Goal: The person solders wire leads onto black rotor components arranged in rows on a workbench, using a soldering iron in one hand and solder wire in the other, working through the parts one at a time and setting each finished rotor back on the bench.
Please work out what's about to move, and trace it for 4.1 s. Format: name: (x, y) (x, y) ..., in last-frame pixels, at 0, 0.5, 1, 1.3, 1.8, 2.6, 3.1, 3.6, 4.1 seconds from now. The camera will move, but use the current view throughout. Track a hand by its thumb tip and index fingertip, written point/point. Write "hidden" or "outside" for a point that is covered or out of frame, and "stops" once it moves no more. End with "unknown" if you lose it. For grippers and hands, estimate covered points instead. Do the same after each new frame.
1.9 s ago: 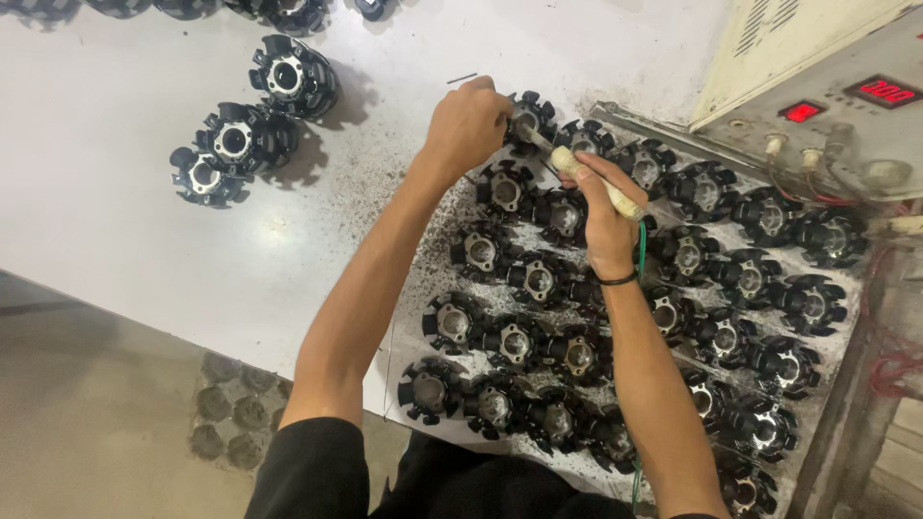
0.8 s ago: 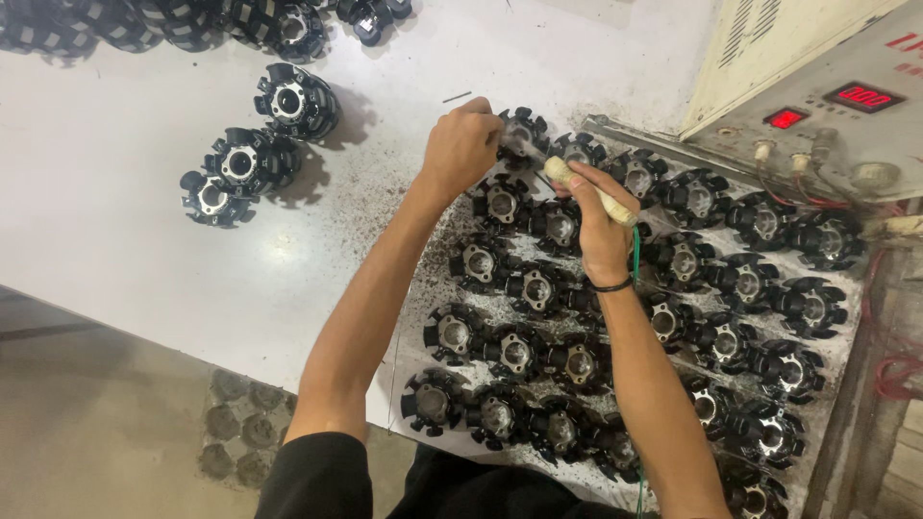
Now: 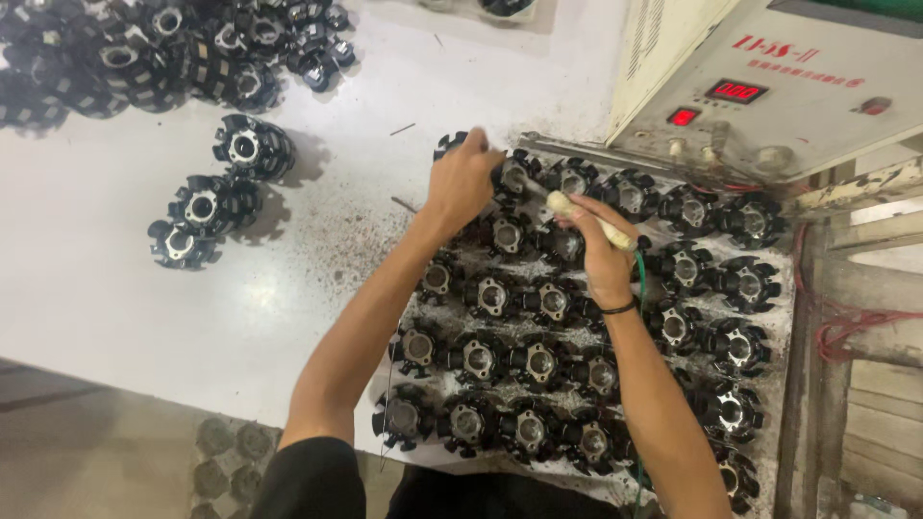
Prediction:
soldering iron with cream handle: (574, 212) (568, 212) (567, 213) (571, 211) (565, 212) (566, 276) (565, 278) (572, 272) (590, 319)
thin solder wire: (503, 156) (502, 171) (505, 168) (503, 167) (502, 163) (492, 234) (494, 235) (492, 232) (466, 251)
left hand: (490, 154)/(510, 143) (490, 172)/(503, 168) (491, 170)/(497, 171) (492, 170)/(499, 172) (496, 168)/(500, 166) (482, 240)/(486, 235) (480, 240)/(493, 233) (483, 239)/(487, 237) (466, 259)/(469, 251)
right hand: (578, 210)/(572, 195) (573, 212)/(568, 199) (572, 212)/(565, 200) (575, 211)/(568, 197) (570, 214)/(563, 200) (572, 278)/(565, 261) (575, 278)/(564, 262) (577, 277)/(568, 260) (598, 319)/(589, 301)

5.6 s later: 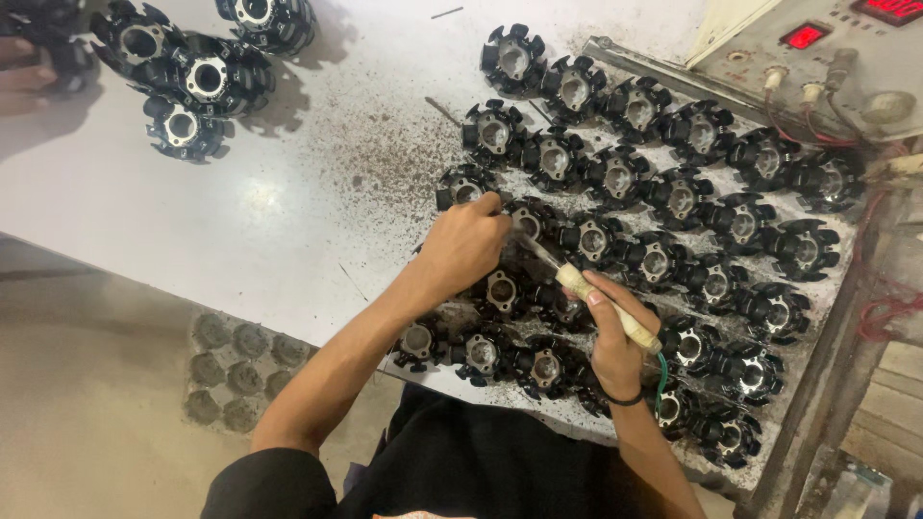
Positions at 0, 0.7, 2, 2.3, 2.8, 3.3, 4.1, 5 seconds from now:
soldering iron with cream handle: (587, 291) (590, 291) (559, 363) (563, 362) (559, 360) (551, 431) (545, 433) (596, 425)
thin solder wire: (512, 226) (516, 223) (488, 292) (488, 292) (491, 287) (464, 355) (465, 361) (456, 355)
left hand: (493, 234)/(500, 231) (502, 229)/(502, 222) (476, 305)/(484, 288) (469, 312)/(483, 291) (471, 304)/(481, 291) (444, 375)/(462, 355) (450, 380)/(462, 358) (449, 365)/(452, 354)
right hand: (598, 293)/(590, 272) (607, 295)/(599, 273) (569, 367)/(565, 346) (574, 368)/(570, 346) (576, 369)/(572, 346) (558, 444)/(556, 417) (553, 444)/(550, 416) (598, 444)/(591, 414)

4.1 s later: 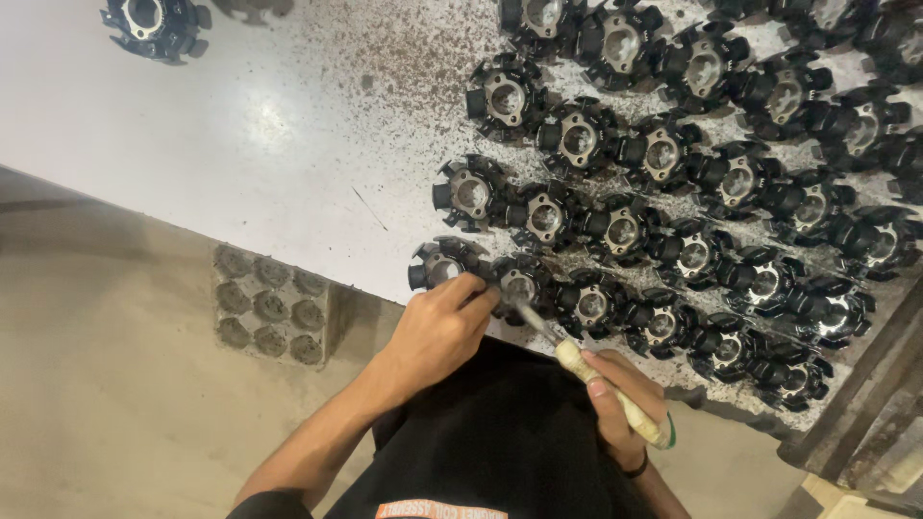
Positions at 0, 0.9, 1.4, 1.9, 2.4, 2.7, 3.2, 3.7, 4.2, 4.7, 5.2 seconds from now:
soldering iron with cream handle: (586, 371) (648, 365) (667, 396) (632, 402) (632, 404) (640, 402) (675, 406) (663, 324) (658, 323) (663, 325) (750, 318)
thin solder wire: (499, 294) (492, 290) (563, 314) (573, 309) (572, 306) (573, 306) (578, 306) (602, 228) (602, 229) (603, 228) (617, 226)
left hand: (482, 315)/(496, 292) (484, 300)/(488, 289) (520, 329)/(554, 309) (546, 326)/(567, 305) (544, 325)/(568, 304) (542, 328)/(564, 306) (547, 326)/(572, 300) (574, 240)/(602, 221) (576, 248)/(595, 230) (577, 244)/(596, 228) (588, 243)/(614, 218)
right hand: (595, 383)/(592, 353) (649, 385)/(643, 353) (676, 410)/(669, 378) (649, 418)/(641, 384) (647, 420)/(642, 387) (651, 422)/(647, 387) (696, 424)/(693, 394) (680, 340)/(676, 311) (671, 338)/(666, 306) (677, 340)/(670, 308) (759, 334)/(759, 304)

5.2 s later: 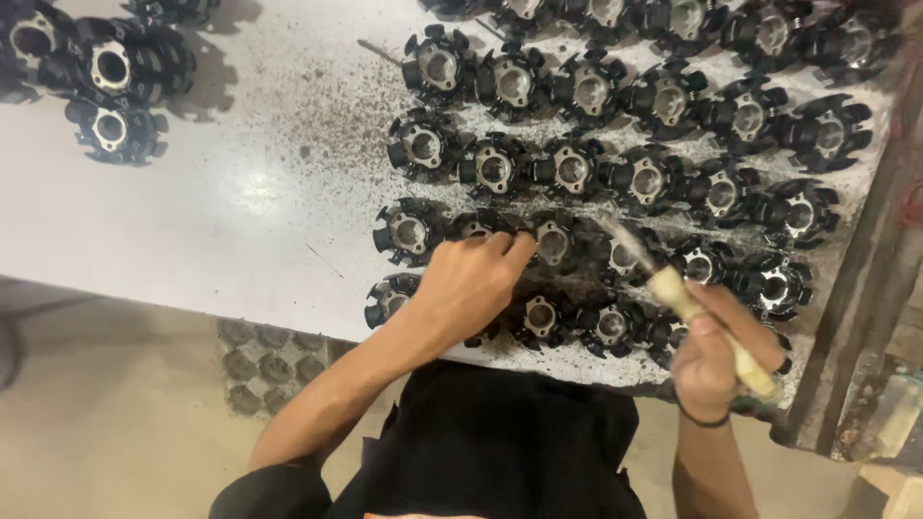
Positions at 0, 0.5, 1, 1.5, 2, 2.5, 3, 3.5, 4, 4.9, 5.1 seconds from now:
soldering iron with cream handle: (684, 303) (646, 231) (641, 229) (649, 230) (681, 219) (651, 222) (640, 233) (746, 203) (669, 132) (662, 141) (658, 144)
thin solder wire: (535, 239) (548, 169) (552, 163) (552, 165) (554, 158) (553, 151) (552, 170) (434, 137) (494, 115) (569, 87) (567, 83)
left hand: (513, 258)/(530, 232) (526, 183)/(547, 162) (530, 183)/(541, 174) (540, 184)/(541, 180) (545, 172)/(545, 165) (535, 157)/(553, 140) (534, 189)/(541, 172) (400, 154)/(421, 131) unknown
right hand: (694, 317)/(689, 288) (660, 239)/(649, 215) (658, 233)/(644, 212) (660, 236)/(648, 213) (702, 226)/(685, 202) (667, 226)/(653, 205) (651, 238)/(642, 216) (740, 208)/(735, 182) (682, 132)/(668, 110) (677, 138)/(660, 119) (672, 145)/(658, 123)

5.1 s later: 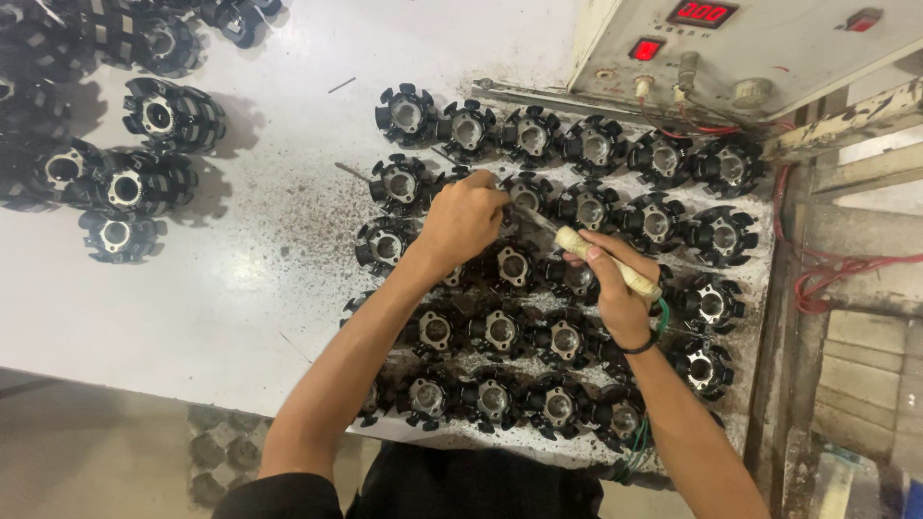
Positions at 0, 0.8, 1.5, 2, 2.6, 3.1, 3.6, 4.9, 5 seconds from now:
soldering iron with cream handle: (584, 249) (585, 248) (600, 173) (588, 179) (587, 180) (591, 176) (590, 176) (658, 186) (657, 187)
thin solder wire: (508, 199) (511, 196) (574, 13) (514, 125) (515, 126) (516, 124) (516, 118) (579, 143) (578, 143)
left hand: (494, 208)/(504, 201) (499, 207)/(505, 199) (539, 55)/(552, 45) (501, 129)/(515, 126) (505, 132)/(512, 132) (508, 128)/(514, 128) (514, 118)/(513, 118) (572, 144)/(579, 140) (570, 144)/(583, 139)
right hand: (594, 250)/(582, 232) (596, 251)/(586, 232) (610, 170)/(600, 154) (594, 178)/(585, 161) (593, 178)/(584, 162) (593, 176)/(585, 160) (600, 173)/(593, 156) (669, 185)/(655, 170) (669, 186)/(655, 171)

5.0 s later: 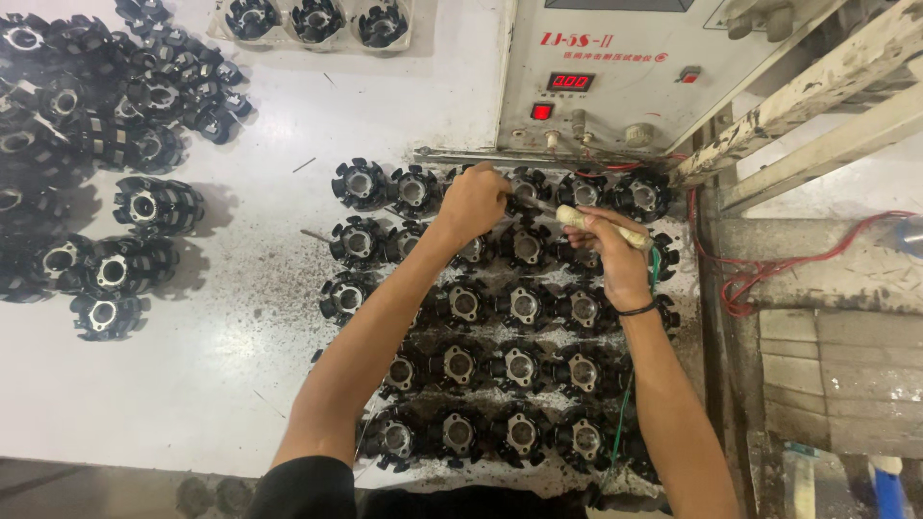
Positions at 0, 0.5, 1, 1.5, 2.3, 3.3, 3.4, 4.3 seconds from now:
soldering iron with cream handle: (584, 221) (581, 223) (584, 222) (613, 250) (585, 290) (584, 289) (584, 289) (582, 363)
thin solder wire: (511, 192) (510, 191) (511, 187) (500, 189) (514, 246) (516, 241) (516, 239) (518, 297)
left hand: (503, 193)/(515, 188) (505, 190)/(513, 184) (508, 188)/(512, 186) (498, 207)/(499, 197) (501, 254)/(514, 244) (505, 248)/(512, 246) (508, 246)/(510, 245) (504, 311)/(507, 303)
right hand: (592, 219)/(580, 207) (591, 222)/(579, 209) (593, 221)/(581, 208) (622, 249)/(612, 233) (591, 288)/(582, 271) (591, 290)/(583, 274) (590, 291)/(581, 273) (592, 365)/(585, 345)

